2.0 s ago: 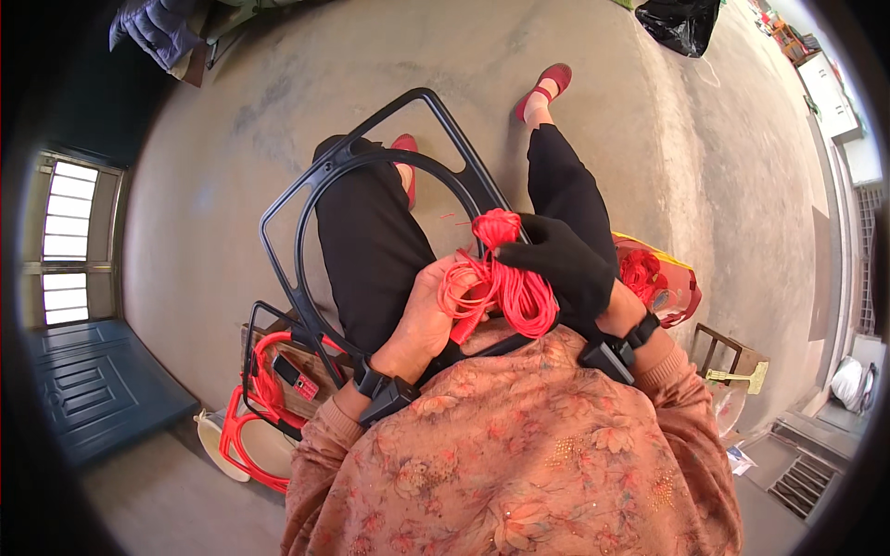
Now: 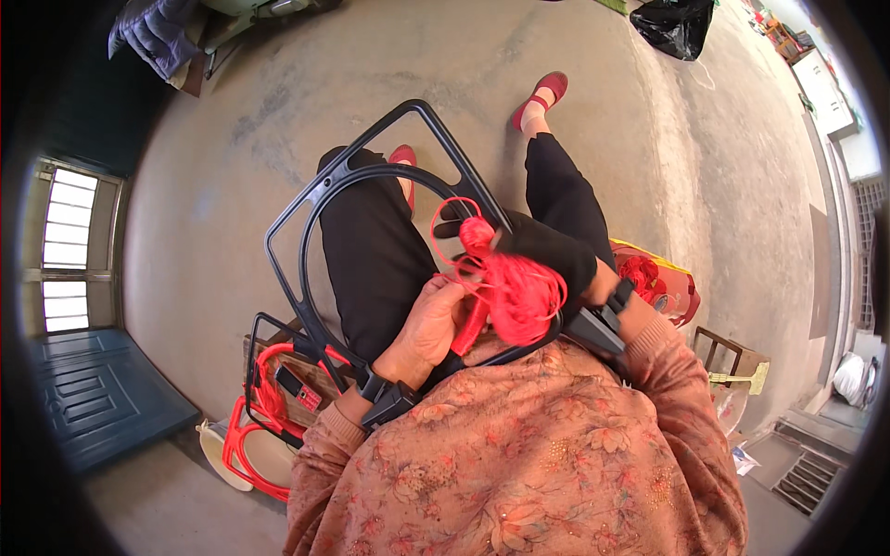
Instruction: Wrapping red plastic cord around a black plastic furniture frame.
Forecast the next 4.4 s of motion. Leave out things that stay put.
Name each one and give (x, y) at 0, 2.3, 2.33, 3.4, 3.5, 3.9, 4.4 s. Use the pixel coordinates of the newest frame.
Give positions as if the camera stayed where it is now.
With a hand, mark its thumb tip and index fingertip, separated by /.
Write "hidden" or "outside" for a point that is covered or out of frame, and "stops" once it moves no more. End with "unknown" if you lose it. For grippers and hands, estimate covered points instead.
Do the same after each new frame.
black plastic furniture frame: (400, 250) (403, 244) (403, 245) (405, 251) (396, 253) (396, 250) (418, 243)
bundle of red plastic cord: (509, 282) (509, 273) (512, 273) (545, 282) (585, 265) (666, 279) (467, 218)
left hand: (469, 279)/(482, 271) (472, 282)/(490, 273) (473, 278)/(490, 271) (460, 255)/(470, 264) (459, 259)/(471, 268) (462, 256)/(473, 267) (486, 271)/(497, 280)
right hand: (491, 239)/(459, 223) (501, 199)/(463, 206) (500, 205)/(465, 211) (543, 246)/(519, 251) (592, 267)/(598, 234) (684, 238)/(662, 235) (498, 195)/(491, 187)

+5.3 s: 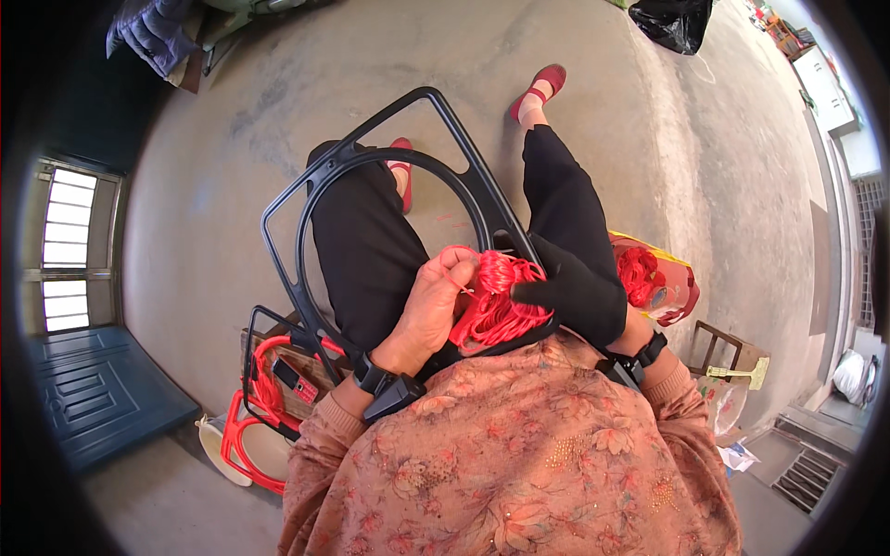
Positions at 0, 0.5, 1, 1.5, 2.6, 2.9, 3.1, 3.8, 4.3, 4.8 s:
black plastic furniture frame: (398, 236) (389, 237) (396, 232) (391, 241) (375, 220) (397, 215) (422, 207) stops
bundle of red plastic cord: (499, 297) (580, 275) (641, 281) (638, 276) (557, 222) (569, 221) (533, 232) (638, 277) (597, 163) (512, 121)
left hand: (472, 258)/(480, 265) (467, 256)/(472, 267) (477, 246)/(500, 250) (481, 264)/(500, 276) (438, 220)/(446, 233) (464, 224)/(450, 200) (500, 247)/(492, 201) (536, 258)/(547, 225) (535, 247)/(544, 240) (558, 240)/(547, 256)
right hand: (511, 278)/(500, 251) (590, 275)/(572, 259) (636, 258)/(638, 253) (630, 258)/(643, 253) (538, 179)/(536, 182) (525, 194)/(524, 186) (507, 227)/(505, 214) (608, 278)/(611, 241) (617, 122)/(608, 123) (508, 86)/(524, 83)

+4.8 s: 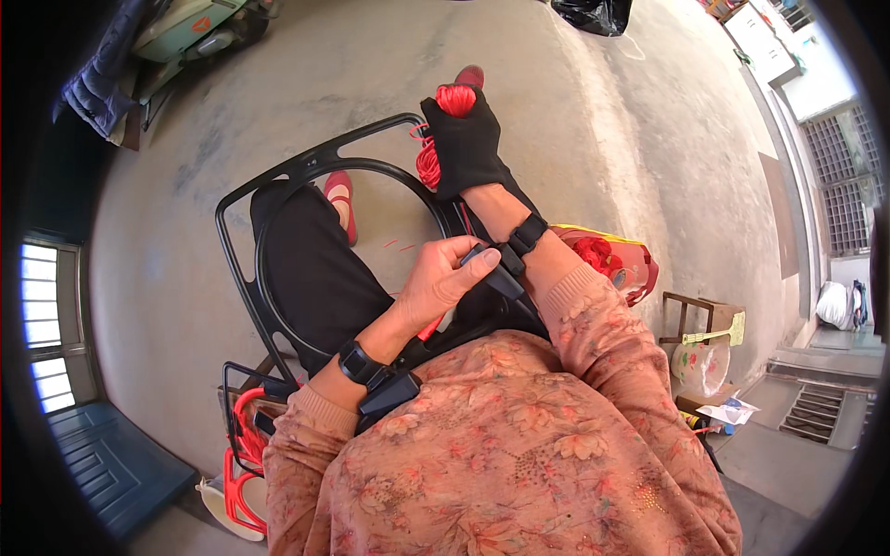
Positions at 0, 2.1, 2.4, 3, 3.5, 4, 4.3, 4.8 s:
black plastic furniture frame: (356, 250) (349, 244) (345, 251) (353, 262) (332, 274) stops
bundle of red plastic cord: (437, 139) (628, 246) (603, 246) (379, 251) (442, 298) (452, 320) (537, 261) (593, 248)
left hand: (498, 252)/(492, 268) (424, 242)/(417, 234) (431, 258)/(437, 272) (445, 290)/(457, 299) (427, 289)/(433, 276) (412, 278)/(417, 288) stops
right hand: (428, 104)/(443, 98) (615, 214)/(609, 209) (614, 199)/(604, 194) (428, 204)/(419, 202) (446, 294)/(434, 272) (467, 303)/(448, 289) (556, 234)/(544, 223) (602, 202)/(591, 205)

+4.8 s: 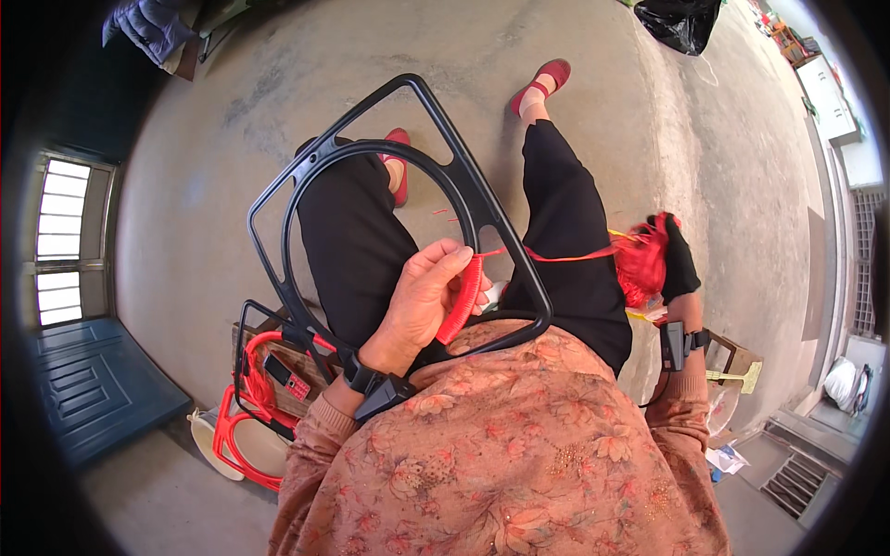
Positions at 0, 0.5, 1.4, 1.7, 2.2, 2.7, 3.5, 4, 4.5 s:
black plastic furniture frame: (387, 229) (405, 230) (394, 233) (392, 230) (390, 231) (398, 226) (396, 228) stops
bundle of red plastic cord: (641, 260) (442, 243) (494, 282) (543, 299) (653, 243) (620, 195) (486, 290) (606, 253) (691, 282)
left hand: (463, 248)/(469, 260) (468, 269)/(488, 271) (475, 255)/(484, 264) (469, 249)/(479, 263) (471, 246)/(479, 257) (481, 251)/(483, 265) (475, 258)/(486, 252) (474, 249)/(486, 259) (464, 243)/(478, 247)
right hand: (660, 217)/(647, 218) (490, 193)/(470, 197) (509, 284)/(506, 265) (553, 288)/(542, 261) (668, 224)/(662, 209) (634, 188)/(640, 173) (509, 276)/(503, 258) (606, 262)/(611, 238) (696, 259)/(703, 263)

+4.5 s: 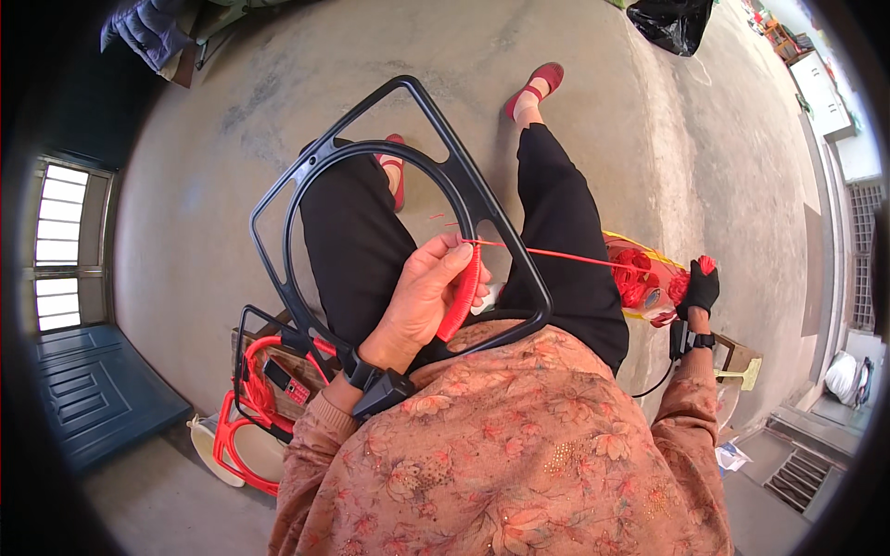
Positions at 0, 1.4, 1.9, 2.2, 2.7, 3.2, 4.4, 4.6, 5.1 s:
bundle of red plastic cord: (687, 282) (486, 281) (497, 310) (600, 252) (689, 267) (542, 181) (525, 303) (533, 277) (688, 277)
left hand: (461, 243)/(475, 247) (458, 255)/(472, 240) (473, 249)/(478, 261) (475, 249)/(486, 264) (470, 248)/(487, 258) (487, 249)/(493, 264) (476, 251)/(482, 262) (472, 246)/(484, 258) (469, 244)/(485, 255)
right hand: (692, 259)/(699, 263) (517, 299)/(500, 265) (515, 309)/(507, 295) (635, 228)/(617, 219) (711, 235)/(697, 230) (560, 172)/(566, 153) (548, 287)/(529, 269) (543, 250)/(524, 245) (711, 256)/(694, 245)

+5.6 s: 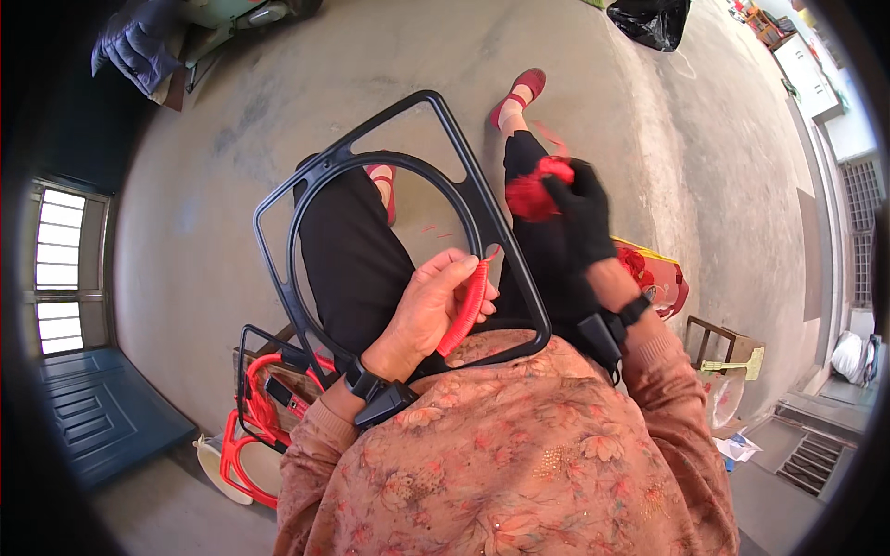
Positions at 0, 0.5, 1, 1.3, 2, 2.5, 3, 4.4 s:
bundle of red plastic cord: (537, 190) (492, 264) (485, 297) (488, 302) (634, 250) (619, 249) (458, 277) (665, 229)
left hand: (467, 257)/(477, 269) (453, 267)/(472, 259) (460, 261)/(472, 251) (467, 258)/(472, 262) (461, 251)/(481, 264) (460, 247)/(471, 259) (457, 261)/(478, 259) (467, 252)/(493, 265)
right hand: (547, 181)/(554, 164) (493, 211)/(465, 214) (497, 298)/(495, 274) (499, 293)/(494, 271) (673, 223)/(646, 220) (640, 205)/(632, 199) (478, 196)/(457, 207) (685, 196)/(669, 207)

